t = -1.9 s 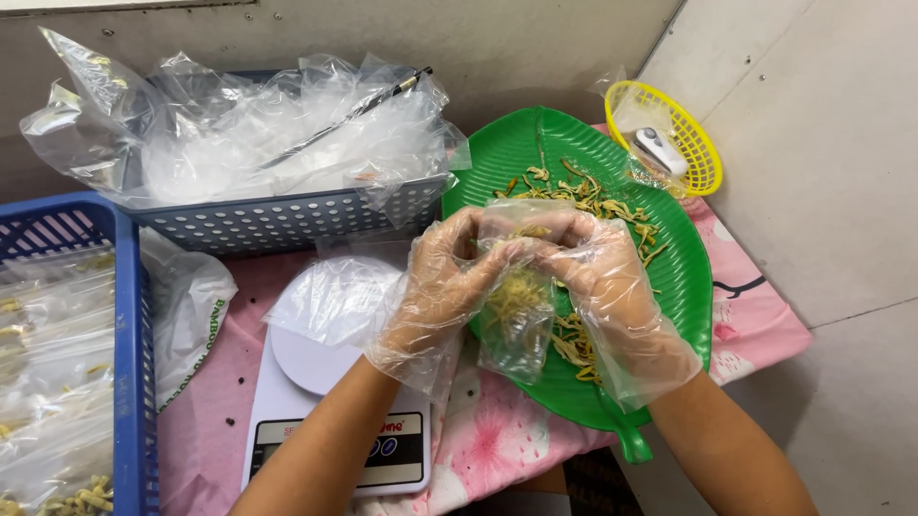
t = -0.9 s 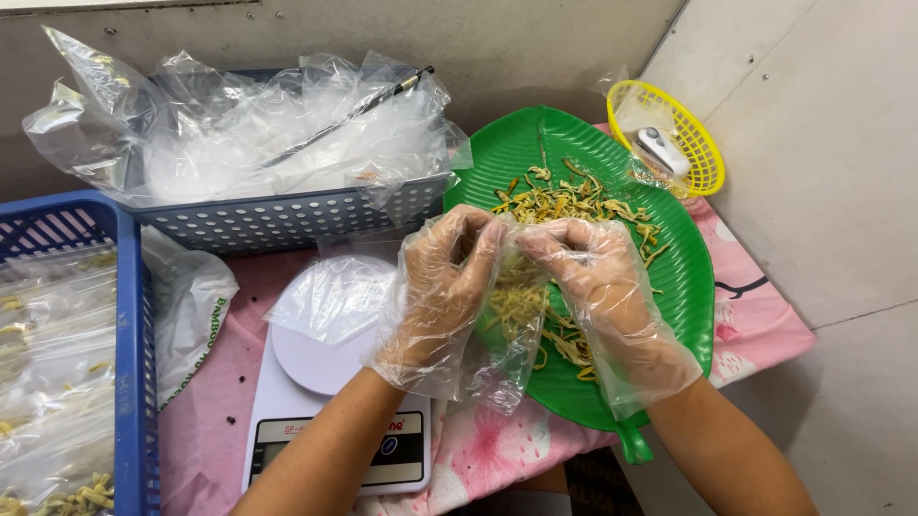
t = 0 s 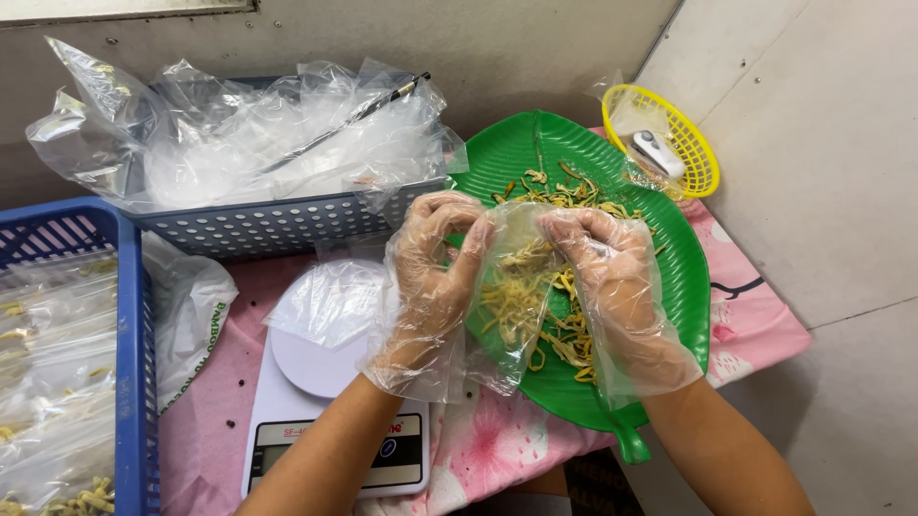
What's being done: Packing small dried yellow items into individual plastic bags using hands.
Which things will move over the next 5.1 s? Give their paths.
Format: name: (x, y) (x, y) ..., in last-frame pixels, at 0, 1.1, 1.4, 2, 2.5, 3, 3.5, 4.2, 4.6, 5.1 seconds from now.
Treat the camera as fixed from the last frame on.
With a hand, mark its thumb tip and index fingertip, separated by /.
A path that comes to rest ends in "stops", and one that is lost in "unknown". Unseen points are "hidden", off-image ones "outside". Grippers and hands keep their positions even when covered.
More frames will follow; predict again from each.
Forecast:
left hand: (490, 217)/(489, 227) (489, 228)/(491, 182) (478, 218)/(480, 183) (498, 229)/(501, 197) (488, 230)/(489, 201) (509, 239)/(509, 201) (454, 188)/(467, 184) (501, 238)/(499, 247) (509, 249)/(496, 246) (510, 250)/(483, 265)
right hand: (542, 216)/(537, 233) (542, 222)/(534, 226) (539, 221)/(531, 225) (529, 228)/(522, 237) (544, 222)/(535, 236) (530, 226)/(524, 237) (543, 222)/(533, 233) (504, 262)/(507, 233) (515, 252)/(516, 244) (512, 251)/(515, 258)

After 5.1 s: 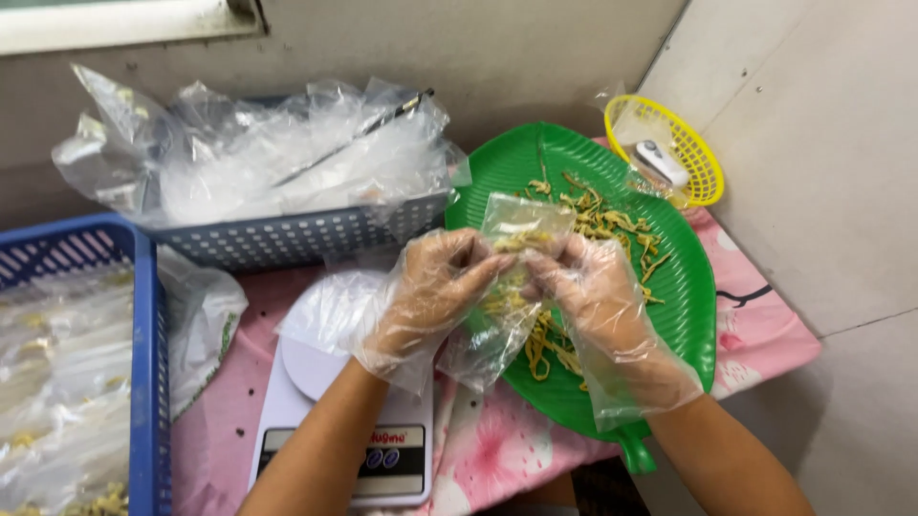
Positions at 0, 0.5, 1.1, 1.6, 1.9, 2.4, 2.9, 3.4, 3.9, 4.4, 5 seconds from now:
small clear bag of dried yellow pieces: (508, 290) (510, 294) (516, 298) (514, 316) (516, 315) (523, 303) (519, 305) (529, 277) (530, 262) (498, 241) (510, 242)
left hand: (510, 257)/(484, 272) (508, 238)/(490, 251) (500, 231)/(495, 249) (503, 234)/(505, 255) (506, 236)/(507, 258) (527, 260)/(521, 245) (513, 255)/(517, 259) (510, 241)/(472, 217) (531, 296)/(594, 322) (508, 247)/(542, 244) (501, 227)/(541, 223)
right hand: (513, 258)/(516, 264) (524, 259)/(525, 268) (526, 246)/(523, 250) (537, 243)/(536, 270) (524, 268)/(502, 254) (535, 250)/(535, 240) (530, 256)/(531, 250) (553, 218)/(553, 230) (556, 266)/(549, 258) (533, 314)/(528, 303) (533, 273)/(536, 270)

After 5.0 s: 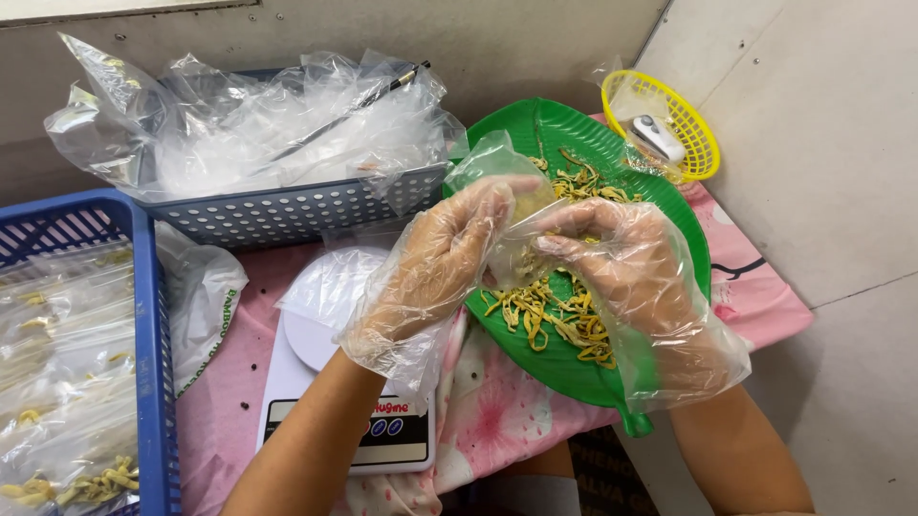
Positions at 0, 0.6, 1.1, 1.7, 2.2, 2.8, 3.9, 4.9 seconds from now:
small clear bag of dried yellow pieces: (514, 212) (520, 197) (515, 204) (516, 204) (528, 192) (523, 221) (550, 206) (553, 232)
left hand: (505, 193)/(544, 192) (530, 232)/(534, 193) (488, 196)/(510, 201) (508, 227)/(513, 196) (500, 191)/(478, 151) (503, 198)/(497, 147) (517, 238)/(452, 97) (542, 284)/(520, 172)
right hand: (536, 242)/(538, 240) (536, 236)/(542, 218) (528, 225)/(540, 214) (526, 226)/(547, 197) (519, 228)/(519, 233) (547, 271)/(538, 250) (569, 240)/(555, 246) (580, 232)/(576, 231)

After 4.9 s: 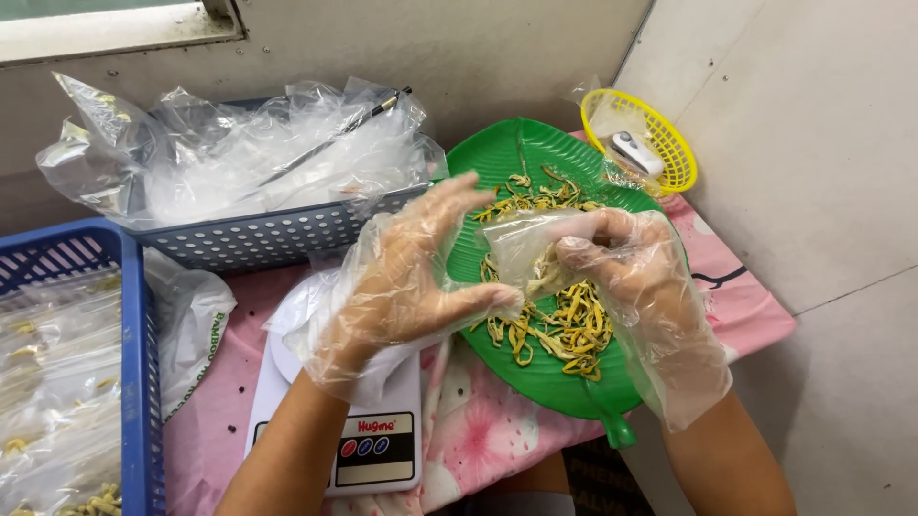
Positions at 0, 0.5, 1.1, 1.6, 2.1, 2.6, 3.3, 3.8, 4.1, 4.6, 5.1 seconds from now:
small clear bag of dried yellow pieces: (528, 249) (512, 238) (507, 233) (493, 237) (505, 234) (520, 237) (506, 250) (459, 317) (432, 347) (348, 473) outside
left hand: (515, 300)/(493, 193) (513, 245)/(520, 231) (479, 213)/(494, 206) (440, 191)/(447, 200) (481, 238)/(477, 235) (498, 242)/(493, 242) (460, 221)/(473, 245) (409, 308)/(416, 316) (382, 355)/(387, 364) (303, 505)/outside outside
right hand: (553, 248)/(551, 248) (521, 247)/(538, 226) (506, 239)/(510, 197) (508, 233)/(519, 250) (516, 227)/(517, 242) (568, 198)/(556, 212) (539, 242)/(531, 258) (502, 291)/(504, 303) (466, 295)/(472, 302) (396, 417)/(407, 410) outside

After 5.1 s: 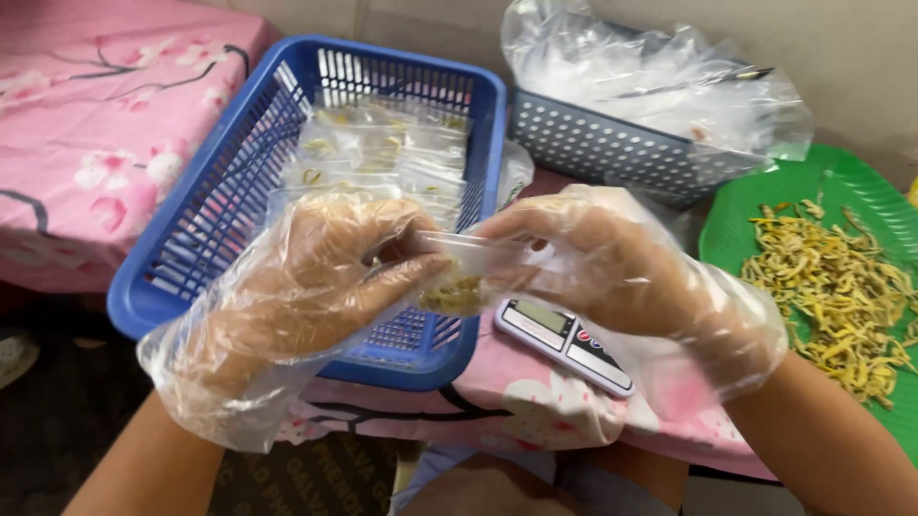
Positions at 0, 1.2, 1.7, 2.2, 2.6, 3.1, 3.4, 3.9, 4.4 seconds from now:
small clear bag of dried yellow pieces: (459, 275) (399, 285) (403, 291) (406, 295) (413, 278) (407, 288) stops
left hand: (446, 262)/(429, 267) (358, 323)/(347, 293) (366, 325)/(350, 300) (349, 334)/(351, 299) (353, 334)/(347, 304) (383, 237)/(379, 259) (480, 216)/(488, 171) (616, 198)/(610, 181) (599, 139)/(596, 84)
right hand: (485, 284)/(470, 239) (392, 278)/(405, 268) (392, 272)/(414, 265) (391, 274)/(422, 270) (398, 259)/(418, 255) (406, 252)/(420, 246) (422, 229)/(486, 215) (593, 211)/(604, 210) (625, 93)/(631, 105)

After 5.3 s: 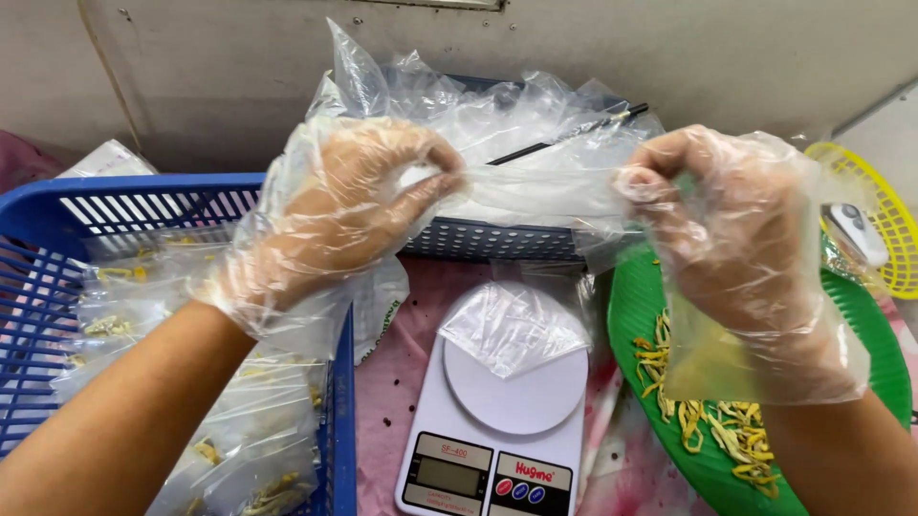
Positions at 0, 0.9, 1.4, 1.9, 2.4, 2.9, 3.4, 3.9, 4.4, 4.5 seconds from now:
empty clear plastic bag: (545, 193) (872, 367) (885, 397) (794, 340) (751, 331) (739, 407) (748, 357) (792, 361) (798, 351) (812, 358)
left hand: (461, 182)/(453, 178) outside/(804, 336) (883, 433)/(807, 409) (712, 351)/(701, 342) (629, 340)/(616, 364) (726, 396)/(678, 421) (672, 349)/(656, 354) (717, 343)/(689, 347) (698, 370)/(690, 360) (702, 368)/(695, 362)
right hand: (629, 165)/(639, 188) outside (859, 408)/(901, 439) (916, 316)/outside (877, 305)/(880, 321) (754, 433)/(727, 326) (760, 367)/(745, 359) (735, 409)/(726, 377) (759, 374)/(766, 390) (788, 386)/(795, 401)

